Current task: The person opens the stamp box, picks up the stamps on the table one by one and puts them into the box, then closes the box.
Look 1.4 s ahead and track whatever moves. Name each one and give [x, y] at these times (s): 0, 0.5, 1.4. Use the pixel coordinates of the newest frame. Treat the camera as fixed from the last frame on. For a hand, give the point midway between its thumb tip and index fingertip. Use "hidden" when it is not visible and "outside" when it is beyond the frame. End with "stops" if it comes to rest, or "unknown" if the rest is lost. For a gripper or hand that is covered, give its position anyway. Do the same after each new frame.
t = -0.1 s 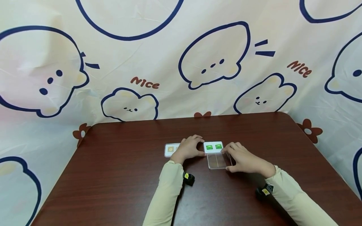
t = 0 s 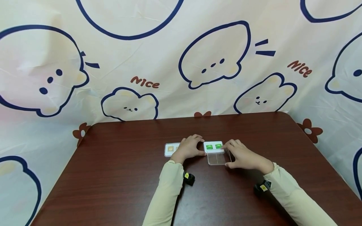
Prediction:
clear plastic box lid: [219, 157] [215, 148] [214, 147]
right hand: [220, 156] [216, 148] [214, 147]

